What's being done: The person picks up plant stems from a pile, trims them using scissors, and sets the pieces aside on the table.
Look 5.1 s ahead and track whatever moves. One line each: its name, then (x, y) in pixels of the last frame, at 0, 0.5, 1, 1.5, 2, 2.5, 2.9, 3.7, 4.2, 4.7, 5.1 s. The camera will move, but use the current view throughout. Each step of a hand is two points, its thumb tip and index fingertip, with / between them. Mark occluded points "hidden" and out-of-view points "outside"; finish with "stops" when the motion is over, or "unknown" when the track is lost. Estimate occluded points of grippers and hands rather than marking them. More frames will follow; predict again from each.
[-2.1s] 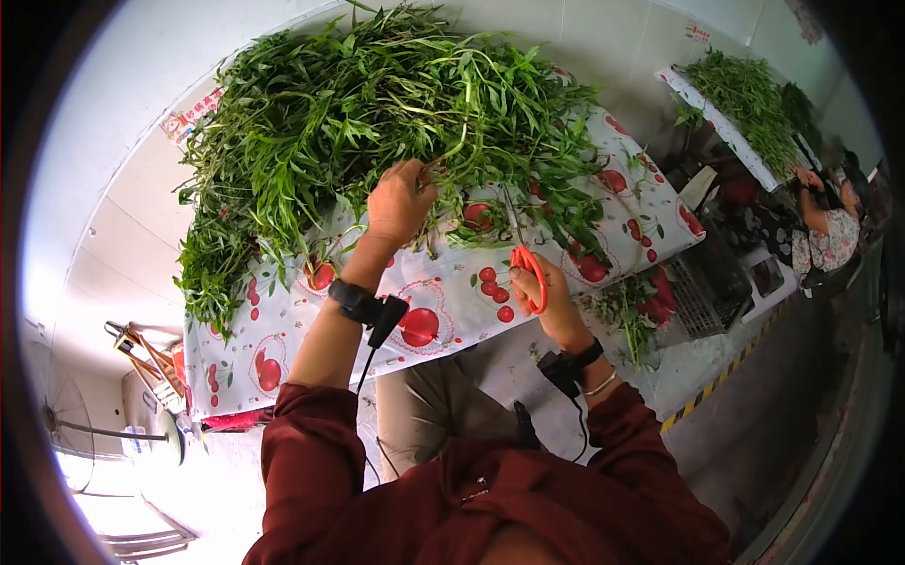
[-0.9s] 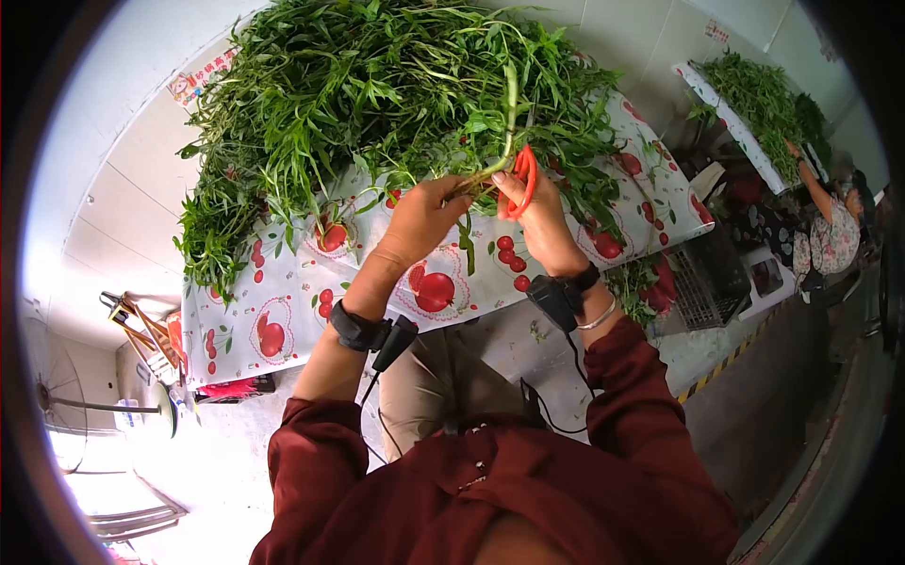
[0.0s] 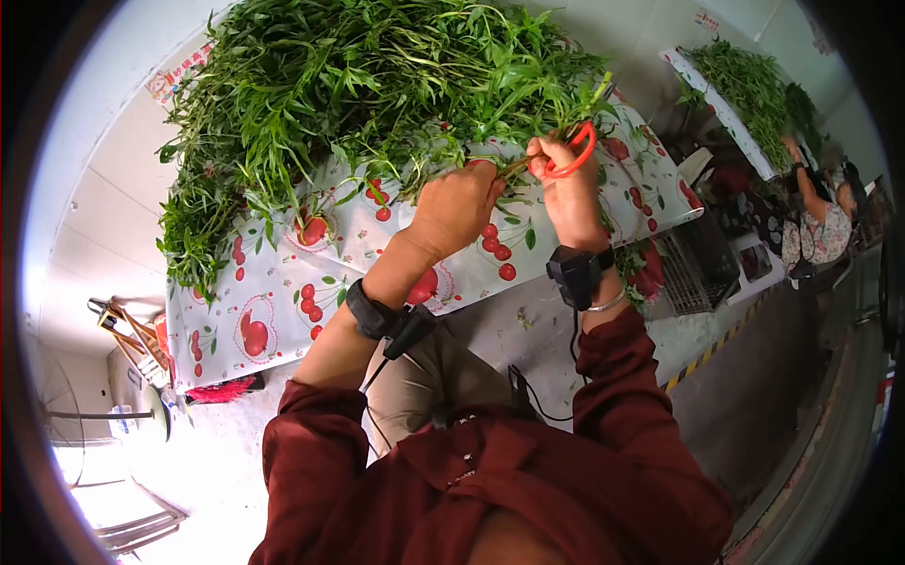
red-handled scissors: (570, 148) (651, 135) (602, 147) (561, 165) (578, 196) (586, 207) (596, 205) (590, 213) stops
thick leafy plant stem: (560, 138) (625, 128) (585, 136) (544, 134) (157, 228) (182, 225) (186, 222) hidden hidden hidden hidden
left hand: (498, 187)/(483, 185) (519, 197)/(527, 146) (516, 142)/(526, 141) (497, 195)/(494, 187) (176, 248)/(185, 240) (195, 220)/(198, 213) (216, 190)/(226, 188) (271, 200)/(281, 213) (416, 134)/(422, 126) (439, 119)/(434, 108) (445, 60)/(444, 62)
right hand: (548, 137)/(545, 140) (637, 121)/(639, 121) (579, 134)/(581, 128) (543, 151)/(541, 145) (562, 193)/(562, 189) (569, 206)/(569, 206) (578, 210)/(579, 207) (569, 217)/(572, 218) stops

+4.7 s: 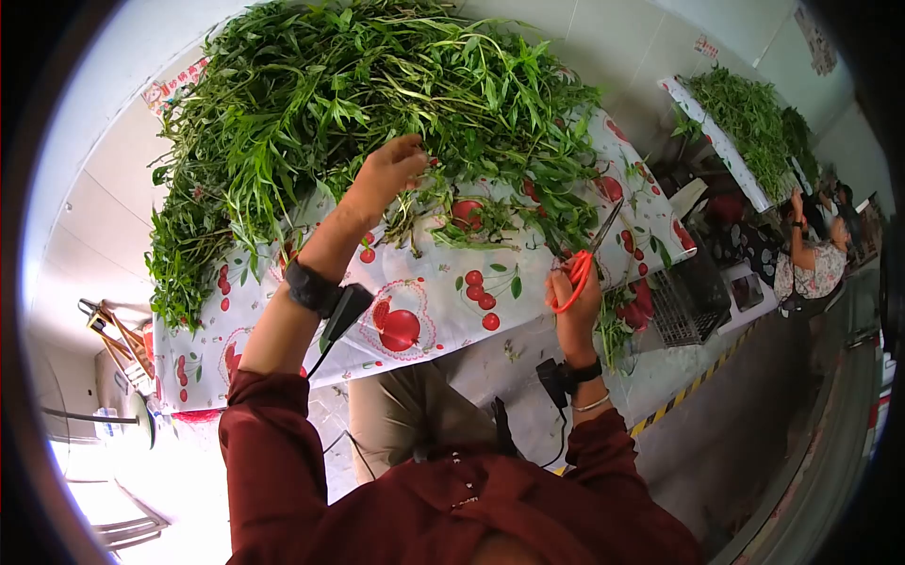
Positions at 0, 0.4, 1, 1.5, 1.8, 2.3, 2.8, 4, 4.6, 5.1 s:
red-handled scissors: (581, 266) (581, 266) (581, 266) (580, 268) (577, 263) (505, 280) (467, 270) (536, 220) (482, 303) (532, 278)
thick leafy plant stem: hidden (430, 107) (444, 91) (373, 126) (352, 178) (339, 232) (328, 253) (428, 213) (437, 214) (448, 221)
left hand: (426, 161)/(422, 145) (436, 94)/(436, 95) (431, 84)/(429, 91) (357, 129)/(355, 122) (338, 182)/(336, 177) (325, 236)/(324, 229) (319, 261)/(318, 252) (440, 231)/(440, 207) (444, 237)/(447, 219) (454, 240)/(456, 232)
right hand: (559, 271)/(564, 270) (558, 272)/(565, 271) (558, 273)/(567, 273) (558, 272)/(566, 270) (566, 265)/(561, 268) (510, 280)/(491, 299) (460, 268)/(454, 287) (519, 239)/(509, 245) (539, 315)/(461, 329) (532, 291)/(506, 304)

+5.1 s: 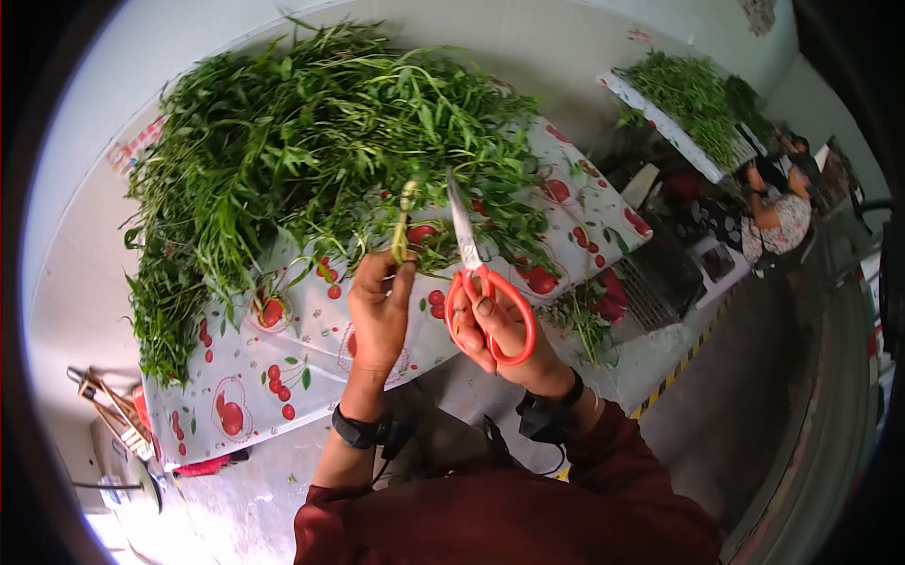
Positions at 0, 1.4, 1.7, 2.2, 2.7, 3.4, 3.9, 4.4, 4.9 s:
red-handled scissors: (479, 285) (424, 223) (424, 171) (435, 117) (412, 153) (423, 155) (462, 139) (504, 159) (434, 224)
thick leafy plant stem: (400, 247) (370, 278) (372, 275) (390, 241) (393, 237) (389, 247) (399, 255) (362, 256) (381, 254)
thin leafy sprig: hidden hidden hidden (434, 183) (401, 214) (404, 228) (413, 240) (353, 249) (371, 244)
left hand: (407, 264)/(409, 256) (347, 270)/(357, 258) (358, 267)/(366, 257) (395, 230)/(409, 223) (404, 229)/(416, 220) (402, 243)/(417, 242) (409, 249)/(423, 249) (347, 247)/(351, 239) (372, 245)/(376, 236)
right hand: (479, 297)/(460, 314) (439, 217)/(425, 209) (444, 176)/(429, 158) (429, 138)/(431, 134) (399, 192)/(401, 185) (422, 185)/(410, 169) (466, 144)/(459, 126) (489, 179)/(491, 169) (410, 252)/(429, 237)

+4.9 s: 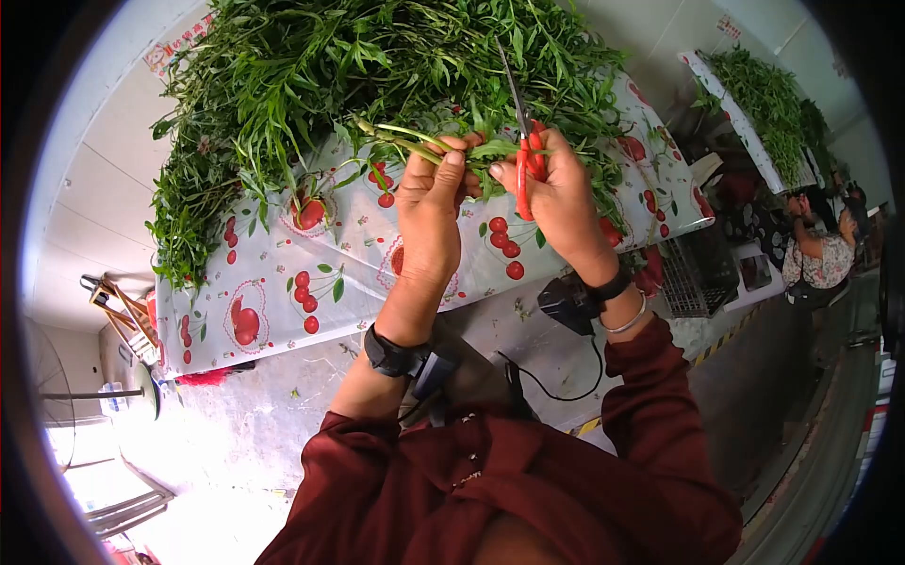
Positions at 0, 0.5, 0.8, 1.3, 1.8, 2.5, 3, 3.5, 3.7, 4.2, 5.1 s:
red-handled scissors: (526, 144) (576, 151) (636, 159) (563, 162) (559, 168) (610, 162) (687, 243) (673, 192) (616, 161) (577, 172) (600, 210)
thick leafy plant stem: (461, 162) (484, 168) (449, 166) (478, 174) (489, 180) (503, 178) (499, 173) (536, 203) (528, 202) (522, 209) (506, 192)
thin leafy sprig: (452, 150) (471, 160) (435, 161) (465, 167) (473, 174) (479, 173) (476, 173) (519, 194) (519, 199) (522, 203) (497, 183)
left hand: (454, 151)/(459, 143) (476, 164)/(482, 155) (425, 159)/(432, 150) (455, 165)/(461, 157) (464, 173)/(472, 166) (463, 176)/(471, 165) (469, 171)/(476, 162) (523, 202)/(534, 196) (521, 205)/(534, 200) (524, 210)/(536, 205) (496, 183)/(505, 178)
right hand: (494, 167)/(517, 157) (540, 164)/(559, 152) (608, 168)/(622, 161) (518, 174)/(543, 166) (518, 180)/(539, 168) (572, 167)/(594, 163) (671, 246)/(684, 239) (650, 186)/(661, 172) (604, 179)/(615, 165) (580, 190)/(581, 167) (577, 217)/(595, 208)

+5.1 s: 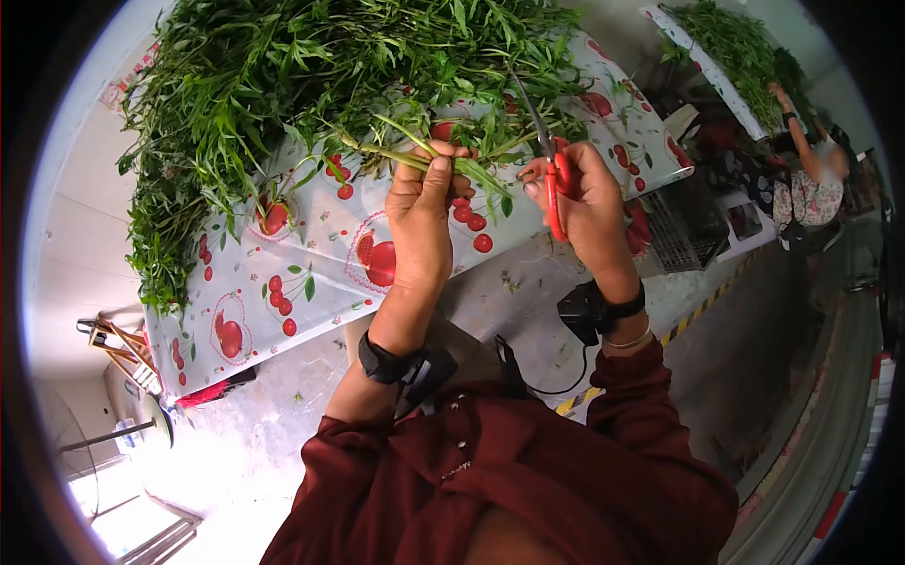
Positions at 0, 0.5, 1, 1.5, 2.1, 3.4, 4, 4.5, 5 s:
red-handled scissors: (552, 167) (556, 173) (609, 170) (561, 152) hidden (567, 154) stops
thick leafy plant stem: (452, 164) (471, 169) (444, 165) (390, 165) (426, 159) (448, 131) (354, 123) (337, 141) (156, 251)
thin leafy sprig: (441, 155) (462, 162) (430, 158) (377, 160) (428, 165) (446, 136) (348, 119) (326, 138) (153, 252)
left hand: (441, 155)/(449, 149) (462, 162)/(472, 154) (436, 160)/(444, 152) (383, 160)/(390, 153) (446, 171)/(458, 165) (425, 164)/(422, 159) (362, 118)/(380, 109) (348, 137)/(367, 125) (166, 245)/(172, 230)
right hand: (532, 178)/(551, 167) (527, 181)/(545, 167) (573, 169)/(588, 164) (564, 157)/(572, 136) (507, 183)/(484, 131) (464, 127)/(454, 116) (429, 155)/(435, 126) (433, 124)/(439, 138) (522, 184)/(519, 186)

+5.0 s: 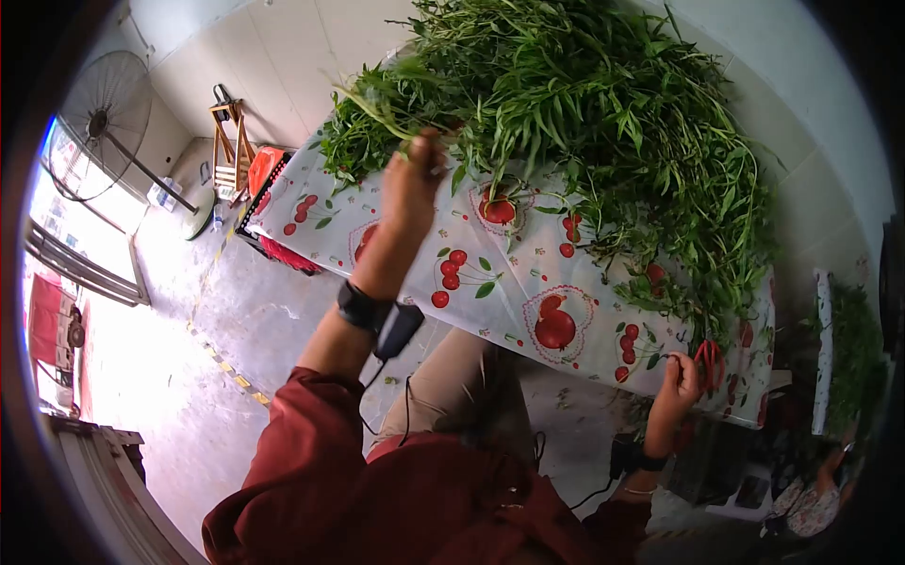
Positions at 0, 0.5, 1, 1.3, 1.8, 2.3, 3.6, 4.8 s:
thick leafy plant stem: (403, 130) (379, 113) hidden hidden hidden hidden hidden hidden
thin leafy sprig: (400, 127) (379, 113) hidden hidden hidden hidden hidden hidden
left hand: (419, 138)/(431, 132) (386, 109)/(393, 109) (395, 111)/(401, 129) (455, 165)/(443, 193) (488, 247)/(476, 271) (495, 255)/(486, 276) (493, 253)/(488, 274) (487, 256)/(483, 274)
right hand: (678, 357)/(673, 356) (668, 363)/(668, 358) (671, 366)/(673, 360) (671, 366)/(674, 362) (717, 369)/(709, 368) (731, 383)/(735, 388) (647, 477)/(653, 472) (716, 416)/(725, 409)

